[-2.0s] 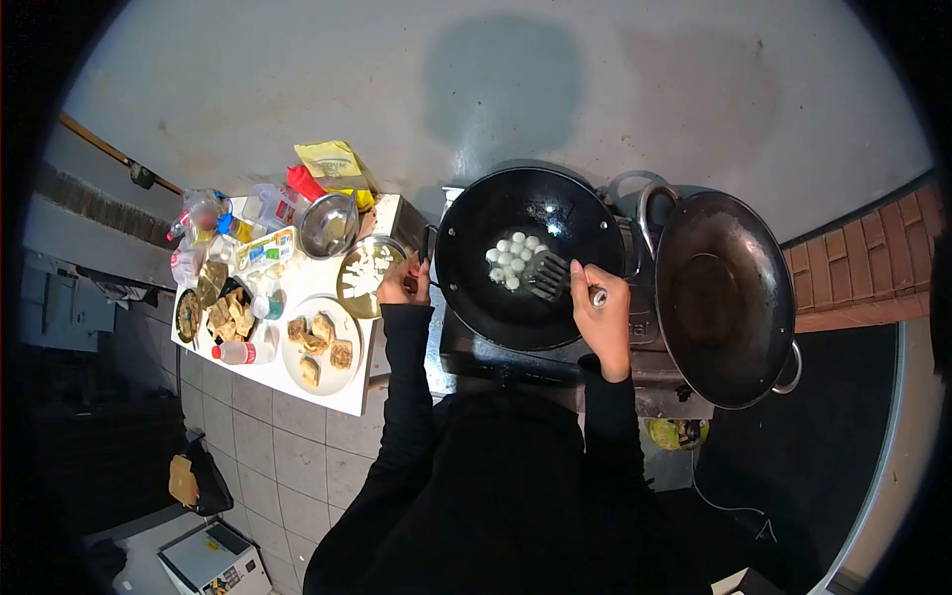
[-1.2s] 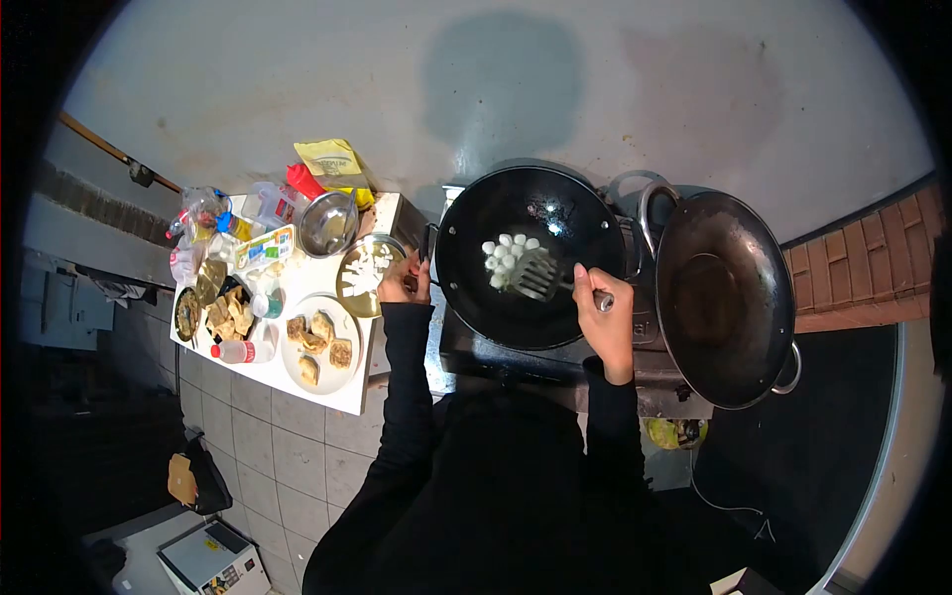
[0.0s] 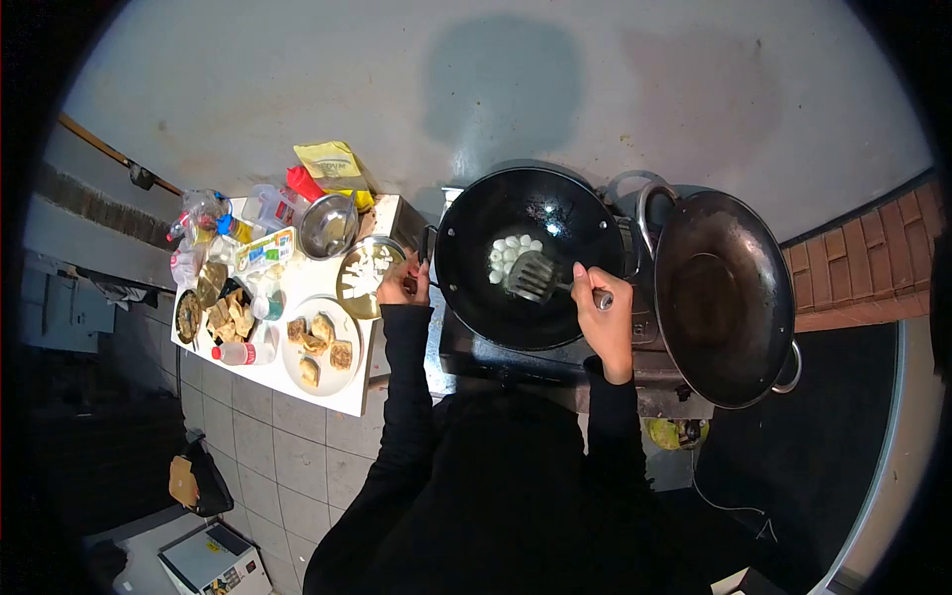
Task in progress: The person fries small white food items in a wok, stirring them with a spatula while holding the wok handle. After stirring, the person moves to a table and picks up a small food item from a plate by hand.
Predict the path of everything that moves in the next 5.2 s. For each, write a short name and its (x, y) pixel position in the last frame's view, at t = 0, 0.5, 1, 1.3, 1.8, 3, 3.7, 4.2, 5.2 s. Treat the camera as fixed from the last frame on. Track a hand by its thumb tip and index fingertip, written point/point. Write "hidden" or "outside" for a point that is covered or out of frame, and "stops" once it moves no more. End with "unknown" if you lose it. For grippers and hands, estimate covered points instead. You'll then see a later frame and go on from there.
slotted metal spatula: (559, 284) (573, 273) (573, 262) (565, 255) (547, 252) (578, 267) (559, 265) (565, 265) (621, 270)
batch of small round white food balls: (512, 256) (513, 257) (512, 260) (508, 264) (504, 266) (501, 272) (509, 264) stops
left hand: (426, 261)/(417, 251) (425, 261)/(417, 252) (426, 261)/(416, 249) (424, 262)/(416, 251) (428, 262)/(417, 253) (429, 264)/(419, 259) (430, 268)/(420, 260) (429, 264)/(417, 254) (340, 266)/(344, 257)
right hand: (576, 266)/(591, 295) (582, 259)/(594, 292) (581, 266)/(593, 283) (584, 249)/(595, 270) (568, 238)/(578, 262) (595, 232)/(596, 250) (568, 222)/(575, 242) (576, 223)/(579, 238) (666, 259)/(662, 293)

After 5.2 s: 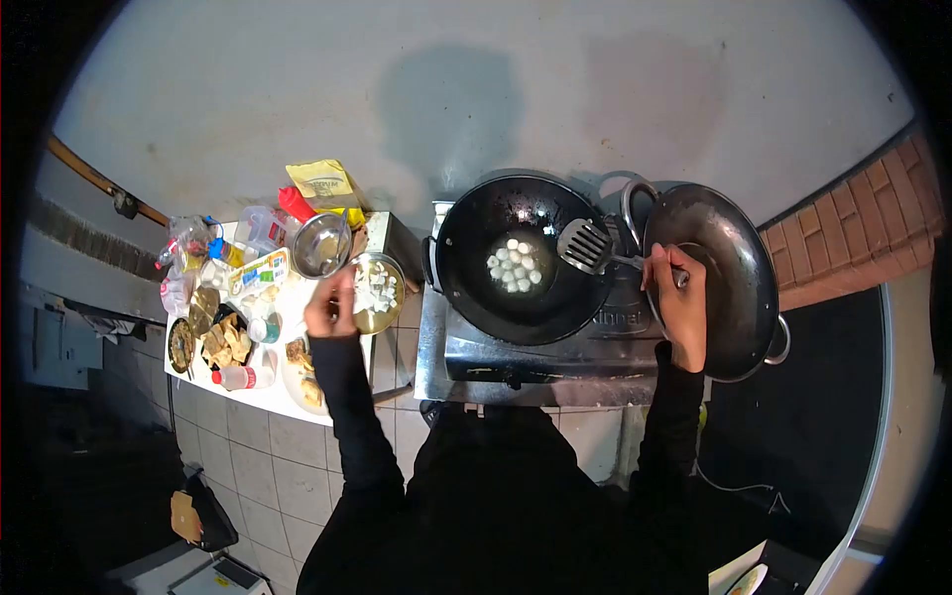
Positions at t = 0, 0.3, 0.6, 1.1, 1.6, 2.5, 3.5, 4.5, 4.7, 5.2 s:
slotted metal spatula: (616, 259) (583, 294) (578, 270) (588, 248) (581, 249) (575, 240) (554, 243) (569, 237) (554, 241) (562, 240)
left hand: (350, 276)/(352, 267) (340, 309)/(344, 298) (415, 281)/(414, 278) (424, 255)/(415, 262) (424, 256)/(413, 258) (428, 263)/(415, 263) stops
right hand: (656, 245)/(655, 275) (615, 284)/(617, 307) (581, 235)/(591, 249) (598, 218)/(605, 232) (583, 216)/(595, 231) (580, 204)/(591, 223) (572, 207)/(585, 227) (581, 208)/(597, 226) (566, 212)/(584, 229) (567, 212)/(580, 230)

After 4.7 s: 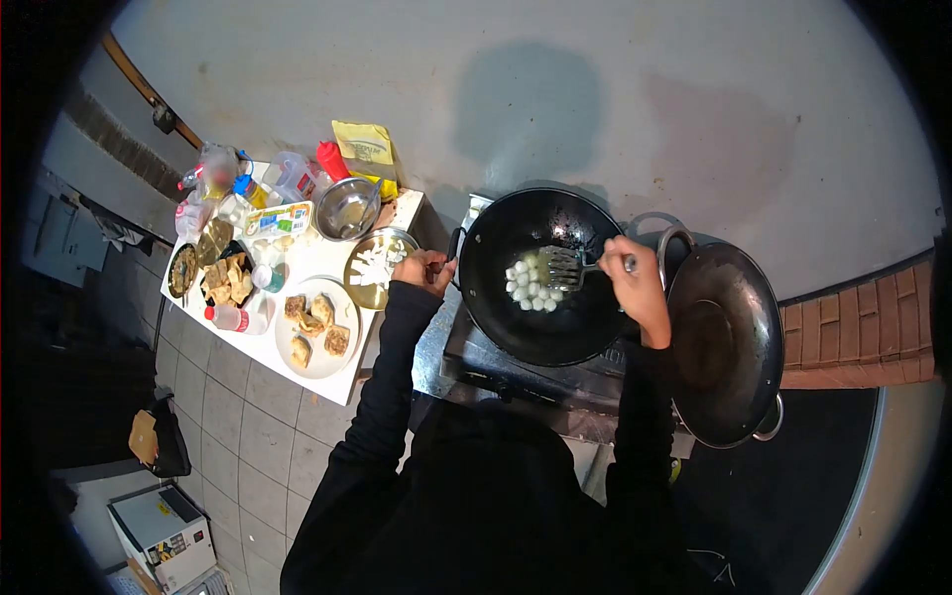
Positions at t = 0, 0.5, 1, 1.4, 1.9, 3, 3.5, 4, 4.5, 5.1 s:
right hand: (607, 242)/(619, 263) (606, 242)/(614, 263) (623, 244)/(628, 268) (616, 248)/(624, 272) (614, 247)/(619, 269) (619, 250)/(625, 274) (620, 250)/(626, 272) (620, 256)/(625, 277) (618, 253)/(627, 275) (628, 254)/(636, 278)

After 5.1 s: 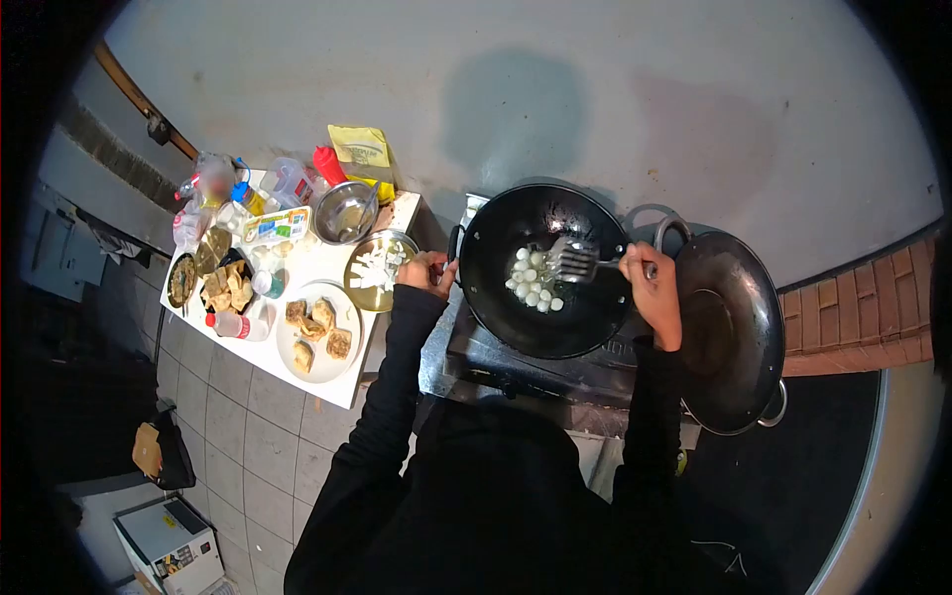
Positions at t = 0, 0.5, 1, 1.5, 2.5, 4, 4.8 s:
slotted metal spatula: (599, 263) (590, 268) (590, 269) (592, 267) (594, 266) (622, 291) (567, 260)
right hand: (625, 244)/(635, 267) (620, 250)/(626, 272) (613, 258)/(621, 278) (607, 258)/(617, 277) (609, 261)/(618, 280) (654, 271)/(652, 296) (581, 239)/(588, 257)

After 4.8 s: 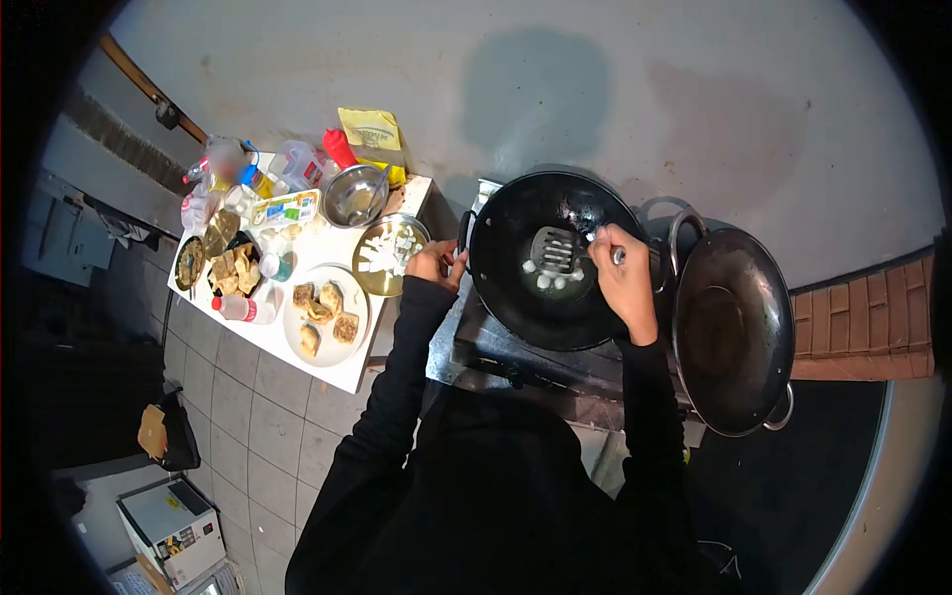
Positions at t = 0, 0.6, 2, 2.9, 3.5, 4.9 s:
slotted metal spatula: (580, 251) (573, 254) (601, 260) (595, 258) (593, 256) (623, 262)
batch of small round white food balls: (552, 272) (551, 271) (549, 263) (540, 261) (538, 256) (547, 256)
right hand: (595, 230)/(602, 249) (582, 238)/(591, 255) (621, 243)/(629, 263) (616, 229)/(622, 245) (613, 231)/(623, 247) (640, 235)/(648, 253)

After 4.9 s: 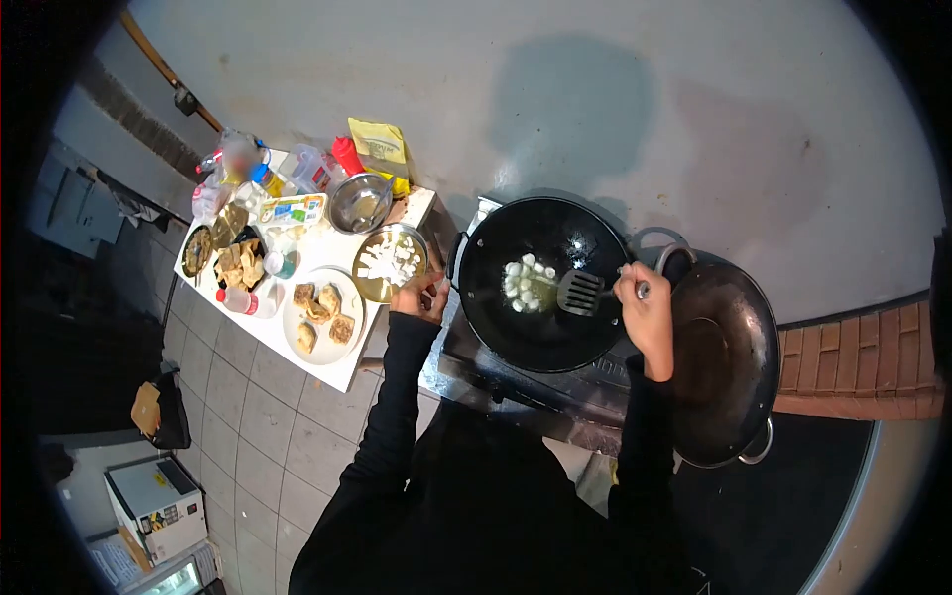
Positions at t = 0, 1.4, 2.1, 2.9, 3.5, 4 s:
slotted metal spatula: (602, 293) (578, 279) (591, 289) (582, 288) (585, 277) (605, 354)
right hand: (622, 267)/(628, 286) (611, 264)/(613, 285) (613, 272)/(619, 292) (608, 267)/(615, 284) (622, 265)/(626, 289) (647, 383)/(638, 395)

